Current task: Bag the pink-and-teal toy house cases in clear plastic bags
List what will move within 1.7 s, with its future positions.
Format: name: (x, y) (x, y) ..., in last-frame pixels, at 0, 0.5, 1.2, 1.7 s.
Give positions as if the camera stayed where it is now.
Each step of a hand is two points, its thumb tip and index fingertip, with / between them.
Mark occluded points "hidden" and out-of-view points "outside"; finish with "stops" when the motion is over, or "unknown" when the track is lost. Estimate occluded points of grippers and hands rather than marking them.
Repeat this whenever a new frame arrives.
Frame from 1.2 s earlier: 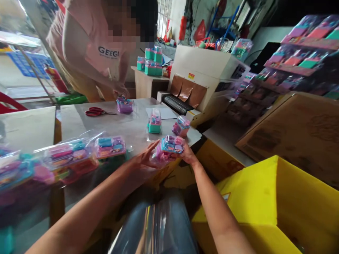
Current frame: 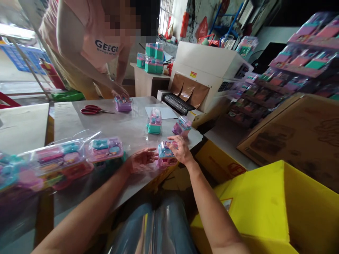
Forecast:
clear plastic bag: (146, 161) (148, 159) (149, 155) (141, 156)
left hand: (149, 150)/(156, 149) (152, 149)/(161, 143) (156, 147)/(162, 142) (137, 162)/(136, 156)
right hand: (169, 143)/(168, 138) (168, 144)/(167, 141) (166, 151)/(163, 142) (175, 150)/(175, 139)

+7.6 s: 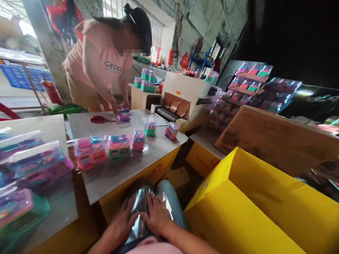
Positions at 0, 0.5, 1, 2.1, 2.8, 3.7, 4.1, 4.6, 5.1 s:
pink toy house case with teal roof: (124, 114) (124, 114) (124, 114) (124, 114) (124, 114) (132, 119) (136, 124) stops
pink and purple toy house case: (172, 131) (172, 131) (172, 131) (172, 131) (167, 129) (163, 125) stops
left hand: (136, 212)/(136, 197) (127, 212)/(126, 216) (126, 209)/(120, 217) (127, 206)/(127, 210) (125, 157)/(130, 156) (136, 112)/(134, 113) (130, 118)/(129, 117) (130, 122)/(129, 122) (133, 123)/(134, 119)
right hand: (141, 215)/(147, 195) (144, 222)/(147, 202) (143, 223)/(146, 200) (154, 186)/(154, 178) (173, 130)/(171, 130) (167, 133)/(166, 133) stops

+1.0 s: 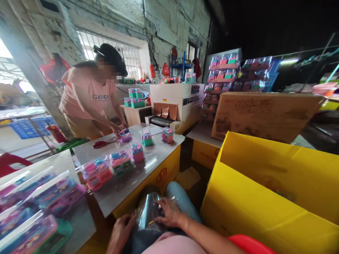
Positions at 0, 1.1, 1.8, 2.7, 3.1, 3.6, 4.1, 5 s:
pink toy house case with teal roof: (125, 135) (125, 135) (125, 135) (127, 135) (131, 138) (131, 138) (131, 138) (139, 131)
pink and purple toy house case: (167, 135) (167, 135) (162, 135) (158, 132) stops
left hand: (137, 214)/(134, 224) (137, 211)/(139, 216) (126, 168)/(130, 166) (127, 128)/(126, 129) (124, 134)/(123, 134) (125, 138)/(124, 138) (129, 138)/(128, 134) (135, 137)/(137, 123)
right hand: (156, 224)/(156, 203) (159, 188)/(158, 180) (168, 134)/(166, 134) (163, 138)/(162, 139) stops

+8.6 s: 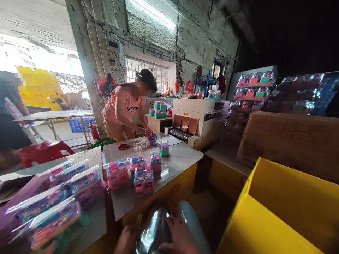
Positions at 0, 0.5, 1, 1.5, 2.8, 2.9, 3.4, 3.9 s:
clear plastic bag: hidden hidden hidden hidden (152, 234) (151, 233) (149, 238) (143, 230)
left hand: (138, 225)/(138, 236) (140, 224)/(141, 230) (139, 223)/(141, 228) (143, 225)/(141, 229) (142, 231)/(139, 234) (142, 227)/(138, 235) (131, 226)/(135, 221) (135, 209)/(136, 215)
right hand: (160, 250)/(166, 217) (160, 249)/(165, 218) (161, 249)/(165, 217) (161, 247)/(165, 217) (160, 249)/(166, 218) (160, 249)/(166, 218) (165, 253)/(166, 228) (156, 209)/(153, 195)

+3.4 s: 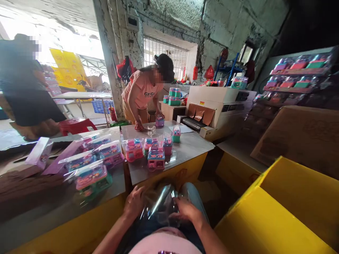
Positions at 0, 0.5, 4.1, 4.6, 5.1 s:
pink toy house case with teal roof: (156, 158) (156, 158) hidden (163, 147) (163, 153)
clear plastic bag: (158, 203) (155, 195) hidden hidden (146, 169)
left hand: (143, 192)/(147, 189) (149, 178)/(149, 183) unknown
right hand: (170, 216)/(172, 200) (167, 181)/(164, 171) unknown

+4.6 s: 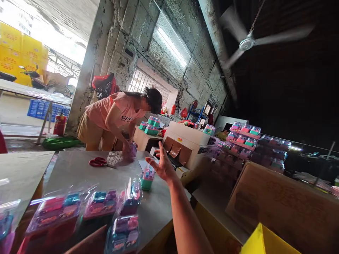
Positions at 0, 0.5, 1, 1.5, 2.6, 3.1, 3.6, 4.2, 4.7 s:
pink toy house case with teal roof: (123, 236) (119, 240) (116, 236) (114, 235) (111, 241) (111, 243) stops
right hand: (145, 164)/(157, 146) (124, 253)/(124, 215) outside/(116, 212) (115, 247)/(114, 211) (115, 251)/(108, 226) (115, 251)/(108, 226) (116, 251)/(112, 220) (115, 249)/(111, 220) (114, 251)/(109, 224)

